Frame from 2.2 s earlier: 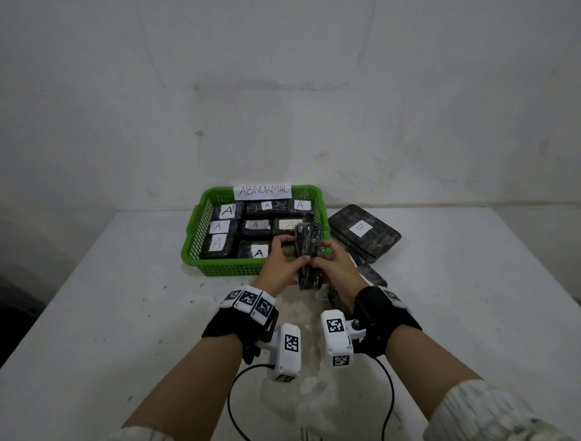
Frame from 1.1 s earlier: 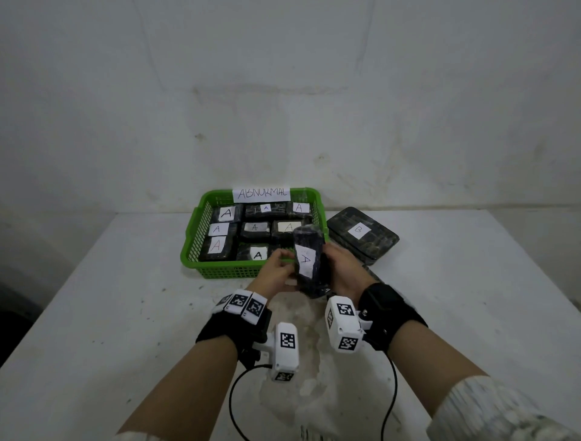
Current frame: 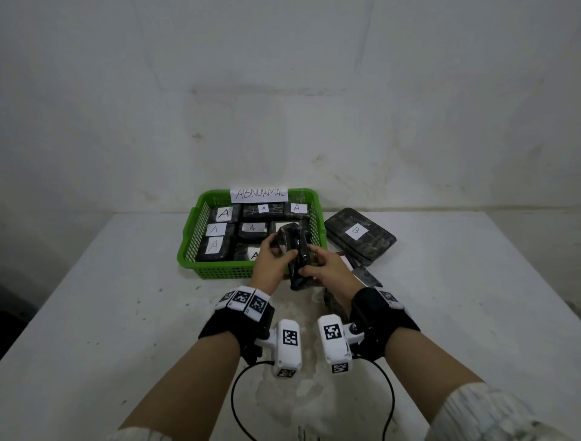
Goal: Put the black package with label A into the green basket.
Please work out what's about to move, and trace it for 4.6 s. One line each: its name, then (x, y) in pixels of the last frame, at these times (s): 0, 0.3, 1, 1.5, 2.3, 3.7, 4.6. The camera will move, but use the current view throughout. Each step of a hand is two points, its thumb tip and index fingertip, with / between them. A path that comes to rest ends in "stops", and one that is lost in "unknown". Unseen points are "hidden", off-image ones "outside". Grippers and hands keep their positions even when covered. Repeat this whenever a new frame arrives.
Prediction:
black package labeled A: (296, 255) (294, 252) (288, 253) (308, 251) (307, 253) (293, 251) (293, 252)
left hand: (296, 250)/(276, 233) (291, 248)/(275, 228) (283, 246)/(270, 238) (303, 238)/(308, 231) (288, 237)/(284, 234) (264, 259)/(256, 256) (262, 258)/(255, 256)
right hand: (300, 272)/(297, 246) (298, 264)/(301, 238) (299, 273)/(295, 243) (305, 277)/(307, 249) (324, 250)/(322, 254) (305, 235)/(316, 232) (307, 237)/(316, 231)

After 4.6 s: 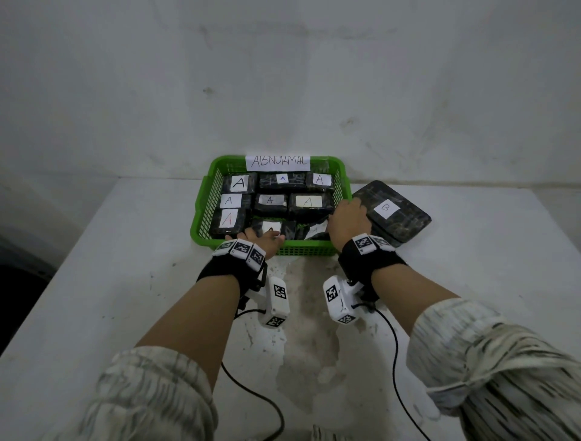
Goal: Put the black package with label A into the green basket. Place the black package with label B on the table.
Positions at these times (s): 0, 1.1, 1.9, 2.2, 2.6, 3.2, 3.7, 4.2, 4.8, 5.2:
long black package labeled B: (380, 306) (380, 306) (380, 306) (380, 306) (380, 306) (380, 306) (380, 306) (383, 300) (368, 270) (368, 257)
left hand: (284, 238)/(274, 234) (289, 232)/(253, 228) (290, 227)/(291, 230) (298, 233)/(290, 235) (292, 233)/(293, 239) (303, 235)/(299, 230) (337, 263)/(331, 231) (341, 240)/(338, 235) (340, 221)/(330, 187) (328, 204)/(318, 189)
right hand: (333, 215)/(344, 208) (332, 206)/(336, 213) (324, 230)/(330, 230) (325, 236)/(324, 230) (327, 231)/(332, 240) (332, 224)/(328, 214) (348, 272)/(379, 246) (349, 257)/(374, 247) (338, 194)/(341, 203) (346, 188)/(340, 197)

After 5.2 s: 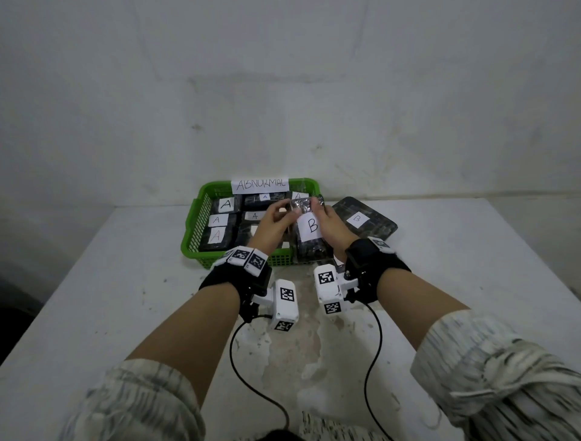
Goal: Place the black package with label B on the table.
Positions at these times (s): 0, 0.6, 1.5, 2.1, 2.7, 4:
long black package labeled B: (310, 229) (302, 217) (300, 209) (297, 223) (300, 220) (302, 217)
left hand: (298, 211)/(291, 200) (297, 205)/(282, 186) (293, 208)/(295, 196) (293, 210)/(288, 212) (290, 203)/(285, 201) (285, 224)/(289, 202)
right hand: (311, 196)/(310, 206) (304, 196)/(311, 196) (290, 222)/(315, 191) (302, 197)/(307, 197) (297, 207)/(306, 198) (308, 183)/(310, 193)

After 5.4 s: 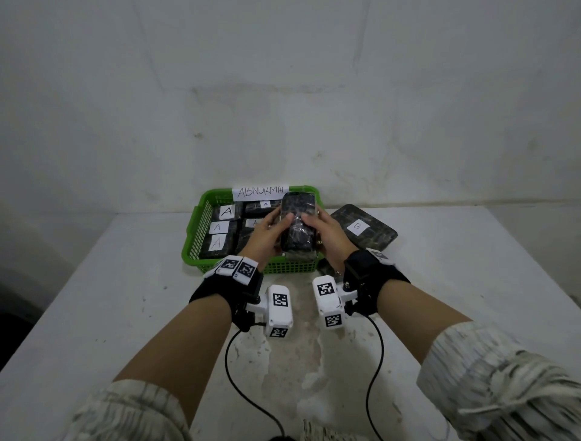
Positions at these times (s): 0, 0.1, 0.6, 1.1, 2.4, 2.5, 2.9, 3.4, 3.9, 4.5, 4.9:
long black package labeled B: (299, 225) (301, 224) (301, 220) (301, 217) (300, 240) (302, 238) (302, 232) (297, 224) (295, 222) (294, 222) (292, 227)
right hand: (300, 217)/(298, 206) (302, 216)/(301, 205) (299, 222)/(299, 207) (305, 221)/(316, 202) (299, 212)/(297, 212) (300, 212)/(298, 211) (298, 216)/(298, 206) (296, 220)/(308, 203) (302, 221)/(300, 206) (291, 231)/(292, 206) (294, 218)/(290, 211)

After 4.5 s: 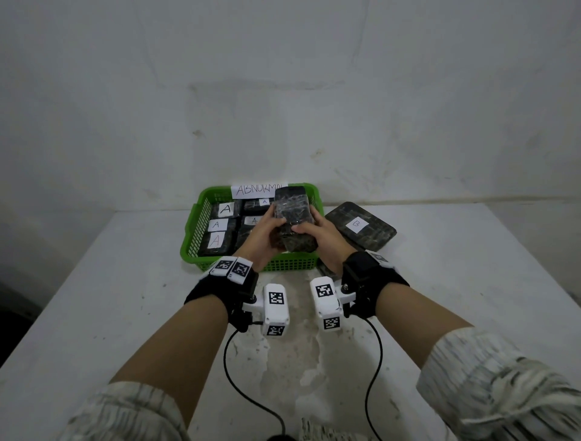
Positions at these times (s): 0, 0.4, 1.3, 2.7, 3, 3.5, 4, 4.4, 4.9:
long black package labeled B: (294, 219) (292, 225) (291, 225) (286, 227) (289, 225) (296, 226) (295, 229) stops
left hand: (287, 219)/(290, 201) (285, 217)/(282, 199) (286, 226)/(284, 207) (259, 214)/(262, 233) (267, 217)/(270, 212) (287, 215)/(283, 215) (285, 219)/(284, 222) (290, 224)/(281, 224) (289, 226)/(278, 226)
right hand: (290, 229)/(292, 204) (293, 215)/(290, 208) (296, 230)/(294, 216) (294, 214)/(285, 219) (297, 205)/(295, 204) (302, 227)/(296, 215) (294, 234)/(304, 215) (300, 231)/(301, 215) (295, 228)/(296, 220)

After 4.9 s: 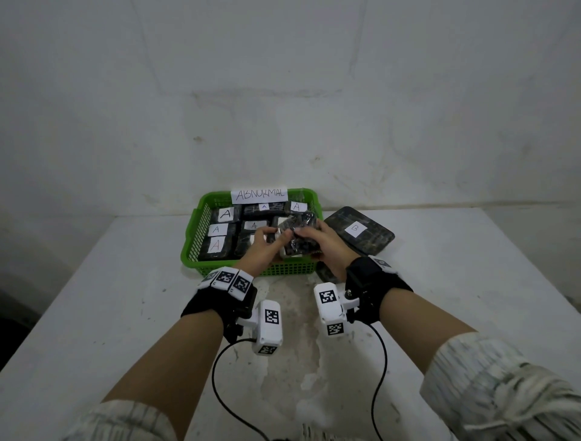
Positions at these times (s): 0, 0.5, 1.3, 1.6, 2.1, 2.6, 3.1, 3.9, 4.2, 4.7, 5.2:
long black package labeled B: (299, 235) (302, 254) (249, 299) (252, 293) (255, 295) (249, 288) (249, 288) hidden hidden hidden hidden
small black package labeled B: (327, 273) (327, 273) (327, 273) (327, 273) (327, 273) (345, 257) (343, 257) (331, 239) (317, 240) (307, 237) (316, 240)
left hand: (289, 230)/(277, 230) (288, 243)/(284, 242) (240, 297)/(234, 289) (243, 295)/(239, 280) (253, 271)/(253, 277) (328, 263)/(316, 244) (329, 268)/(318, 248) (321, 233)/(311, 220) (306, 230)/(303, 219) (299, 236)/(285, 219) (299, 245)/(300, 219)
right hand: (295, 232)/(296, 224) (322, 221)/(309, 237) (259, 309)/(254, 295) (259, 301)/(260, 287) (296, 281)/(304, 276) (337, 266)/(354, 259) (336, 260)/(353, 263) (332, 226)/(326, 223) (322, 221)/(318, 224) (307, 239)/(312, 221) (307, 243)/(322, 232)

